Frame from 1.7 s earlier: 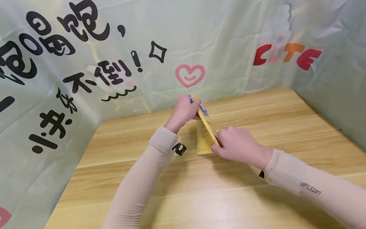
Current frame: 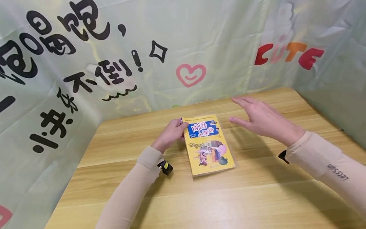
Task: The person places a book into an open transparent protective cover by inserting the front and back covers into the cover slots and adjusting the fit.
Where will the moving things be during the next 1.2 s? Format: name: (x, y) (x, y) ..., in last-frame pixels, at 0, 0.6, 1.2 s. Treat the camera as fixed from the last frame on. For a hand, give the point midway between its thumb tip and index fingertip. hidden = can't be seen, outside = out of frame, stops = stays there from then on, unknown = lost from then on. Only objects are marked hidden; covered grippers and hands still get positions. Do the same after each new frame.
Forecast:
yellow book in transparent cover: (209, 145) (214, 152) (209, 150)
left hand: (193, 123) (199, 129) (194, 136)

